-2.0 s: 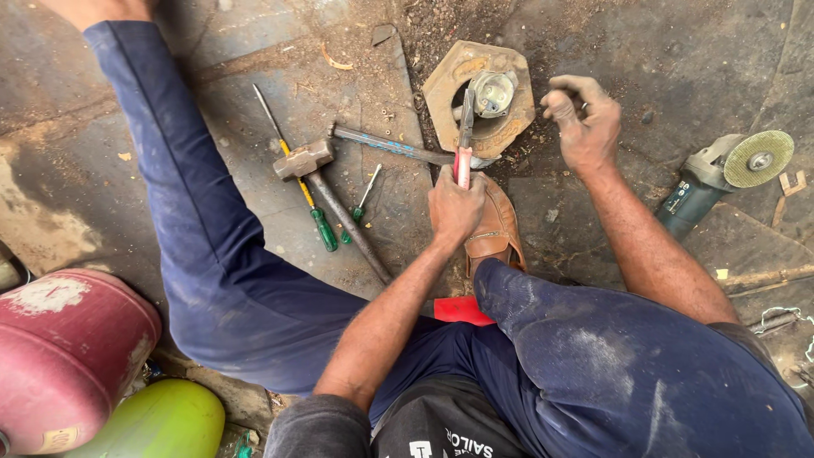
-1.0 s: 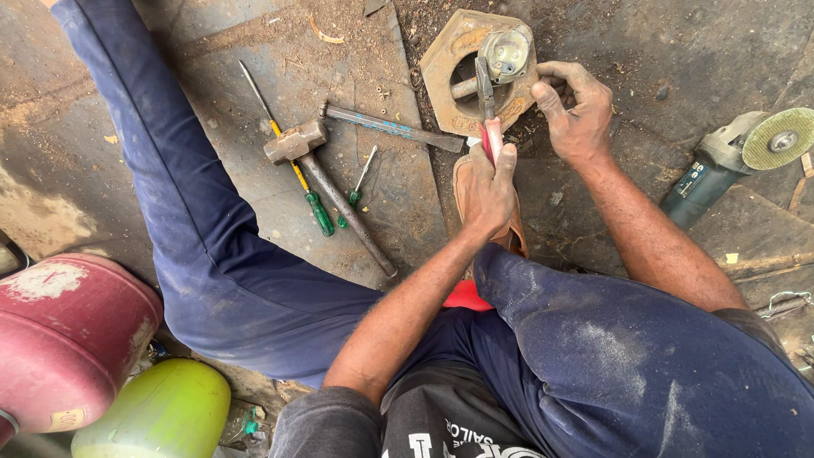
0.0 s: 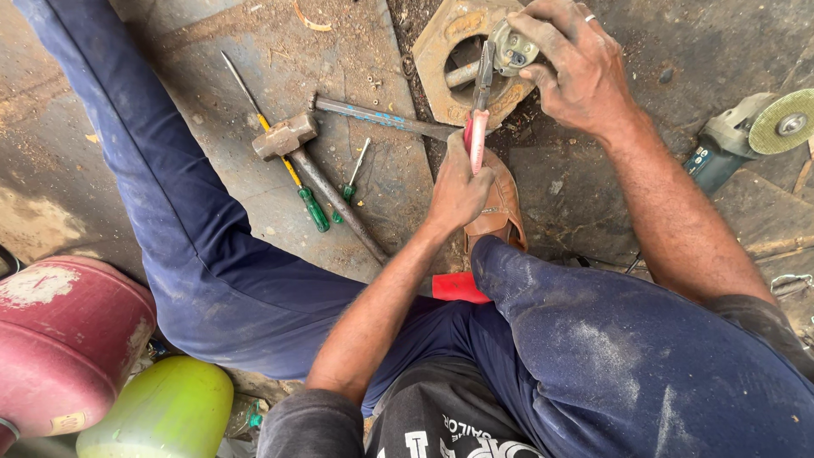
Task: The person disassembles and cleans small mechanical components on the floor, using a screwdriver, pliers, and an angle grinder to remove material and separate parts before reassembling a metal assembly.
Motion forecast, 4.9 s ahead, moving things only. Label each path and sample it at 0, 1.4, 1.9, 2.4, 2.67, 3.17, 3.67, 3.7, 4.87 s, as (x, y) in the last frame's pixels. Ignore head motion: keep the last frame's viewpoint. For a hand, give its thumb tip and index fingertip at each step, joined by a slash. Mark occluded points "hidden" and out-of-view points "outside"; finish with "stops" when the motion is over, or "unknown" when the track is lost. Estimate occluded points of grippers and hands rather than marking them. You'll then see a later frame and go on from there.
red-handled pliers: (480, 107) (437, 179) (382, 198) (390, 191) (398, 189) (418, 219) stops
blue steel chisel: (384, 120) (384, 120) (386, 135) (393, 158) (454, 190) (632, 157) (681, 113) (671, 110) (767, 124)
left hand: (485, 170)/(465, 134) (430, 213)/(421, 188) (408, 226)/(384, 212) (418, 218)/(383, 206) (428, 216)/(381, 198) unknown
right hand: (519, 75)/(517, 27) (506, 133)/(521, 115) (426, 165)/(412, 136) (410, 178)/(399, 157) (492, 212)/(459, 204) (617, 161)/(615, 145) (660, 145)/(679, 93) (648, 133)/(665, 88) (676, 118)/(726, 93)

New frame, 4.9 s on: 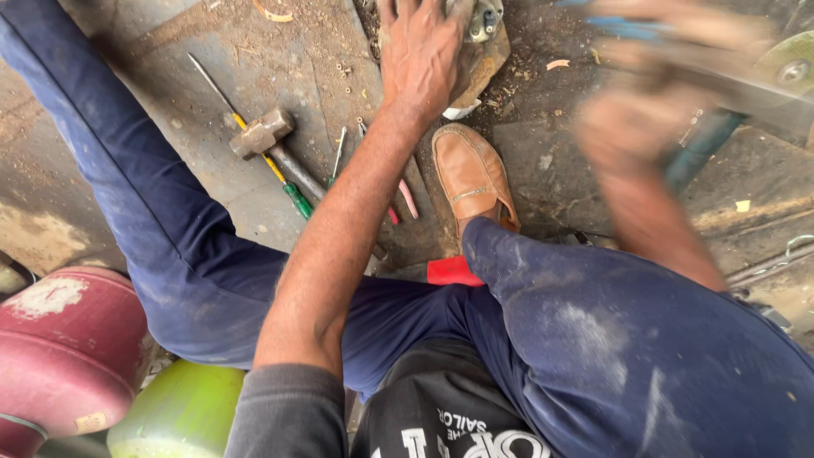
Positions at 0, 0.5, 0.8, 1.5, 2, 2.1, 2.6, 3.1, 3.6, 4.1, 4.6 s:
round metal motor housing: (482, 18) (476, 32) (477, 21) (472, 28) (458, 43) (452, 62) (404, 87) (403, 93) (402, 105) (421, 96) (419, 101)
blue steel chisel: (693, 53) (586, 66) (615, 48) (725, 41) (638, 49) (605, 62) (488, 115) (452, 129) (447, 163) (439, 169) (436, 168)
left hand: (461, 49)/(463, 2) (468, 53)/outside (463, 53)/outside (461, 59)/(459, 6) (462, 78)/(439, 24) (453, 88)/(431, 37) (357, 103)/(404, 77) (352, 106)/(397, 81) (352, 105)/(393, 77) (417, 124)/(380, 65) (432, 128)/(394, 89)
right hand: (611, 61)/(656, 30) (561, 37)/(589, 30) (582, 45)/(599, 30) (661, 51)/(706, 27) (602, 59)/(642, 24) (587, 77)/(621, 33) (481, 119)/(497, 84) (461, 149)/(466, 113) (463, 178)/(461, 145) (460, 192)/(456, 153) (456, 189)/(453, 154)

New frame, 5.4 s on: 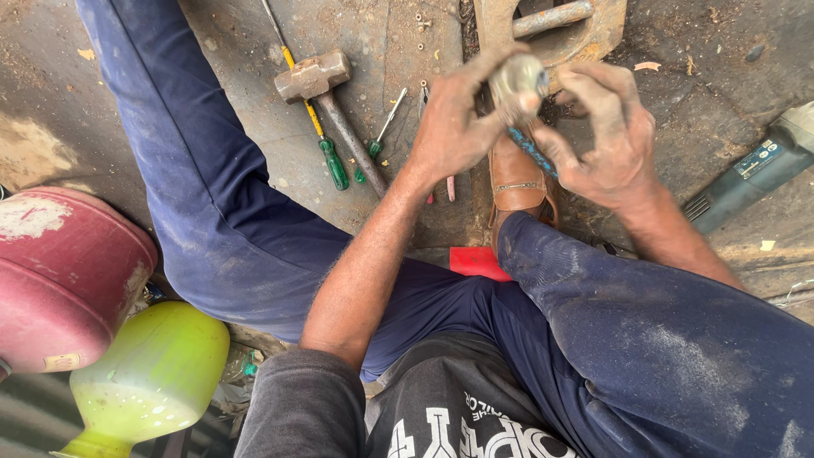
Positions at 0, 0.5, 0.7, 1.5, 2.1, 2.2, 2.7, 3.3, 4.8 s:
red-handled pliers: (430, 140) (442, 129) (432, 126) (473, 155) (506, 126) (505, 126) (506, 124) (500, 125) (515, 100)
round metal motor housing: (519, 87) (562, 100) (588, 47) (581, 55) (575, 65) (574, 63) (571, 64) (571, 67) (573, 47)
left hand: (539, 104)/(525, 45) (463, 133)/(431, 118) (464, 151)/(427, 142) (466, 187)/(470, 161) (495, 189)/(503, 136) (498, 187)/(504, 135) (497, 179)/(502, 133) (491, 161)/(466, 113) (505, 133)/(490, 117)
right hand: (535, 119)/(562, 77) (569, 109)/(592, 77) (570, 76)/(613, 46) (554, 97)/(593, 31) (553, 96)/(587, 35) (550, 96)/(587, 34) (550, 97)/(586, 43) (550, 98)/(583, 41) unknown

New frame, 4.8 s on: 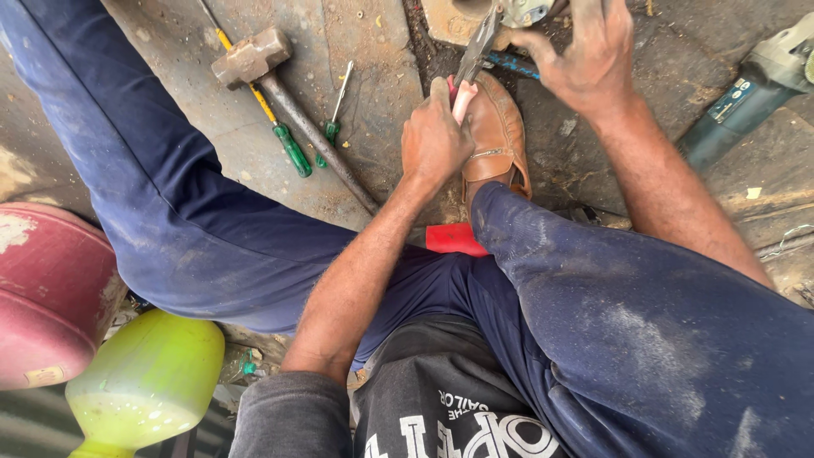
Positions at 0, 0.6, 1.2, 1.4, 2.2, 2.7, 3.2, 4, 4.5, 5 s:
red-handled pliers: (467, 74) (474, 66) (482, 52) (490, 52) (574, 79) (568, 80) (573, 74) (497, 44) (503, 42) (505, 41)
round metal motor housing: (524, 9) outside hidden hidden outside outside outside outside hidden hidden
angle grinder: (753, 94) (753, 94) (760, 98) (772, 93) (744, 49) (724, 57) (749, 38) (734, 41) (644, 50) (638, 51)
left hand: (465, 110)/(447, 94) (478, 108)/(454, 89) (490, 102)/(465, 83) (495, 103)/(471, 84) (641, 152)/(603, 97) (630, 163)/(590, 104) (636, 149)/(601, 106) (510, 81)/(483, 64) (506, 75)/(480, 59) (509, 70)/(481, 59)

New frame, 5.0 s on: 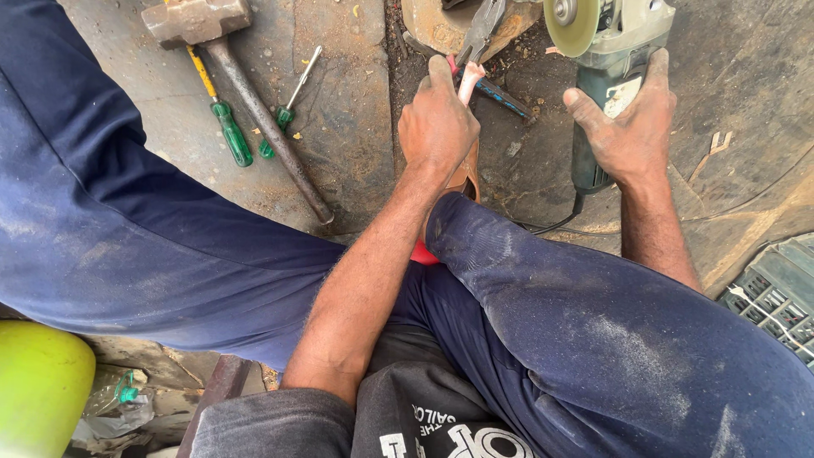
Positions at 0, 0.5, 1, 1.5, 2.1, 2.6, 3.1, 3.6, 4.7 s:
angle grinder: (610, 76) (610, 71) (607, 69) (608, 67) (607, 64) (607, 67) (607, 67) (607, 67) (628, 63)
right hand: (568, 98)/(626, 59) (569, 98)/(638, 52) (567, 99)/(641, 47) (567, 95)/(634, 49) (568, 95)/(639, 45) (566, 97)/(630, 54) (573, 98)/(639, 49) (576, 100)/(628, 61) (579, 97)/(643, 52)

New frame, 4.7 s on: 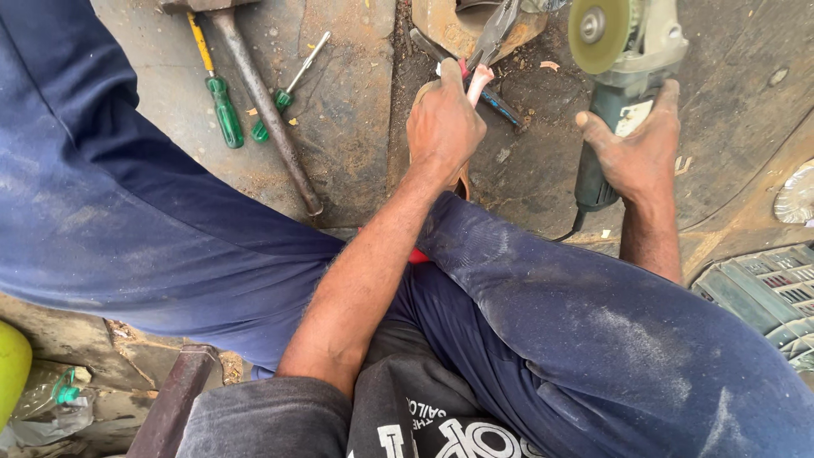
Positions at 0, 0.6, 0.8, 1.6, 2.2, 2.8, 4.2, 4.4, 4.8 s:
round metal motor housing: (542, 4) (538, 5) (536, 5) (535, 3) outside outside outside stops
angle grinder: (623, 93) (610, 76) (609, 74) (602, 75) (598, 76) (598, 74) (597, 65) stops
right hand: (578, 118)/(635, 85) (573, 102)/(625, 69) (569, 100)/(624, 69) (566, 100)/(620, 70) (560, 103)/(617, 70) (559, 99)/(615, 67) (557, 95)/(615, 56) stops

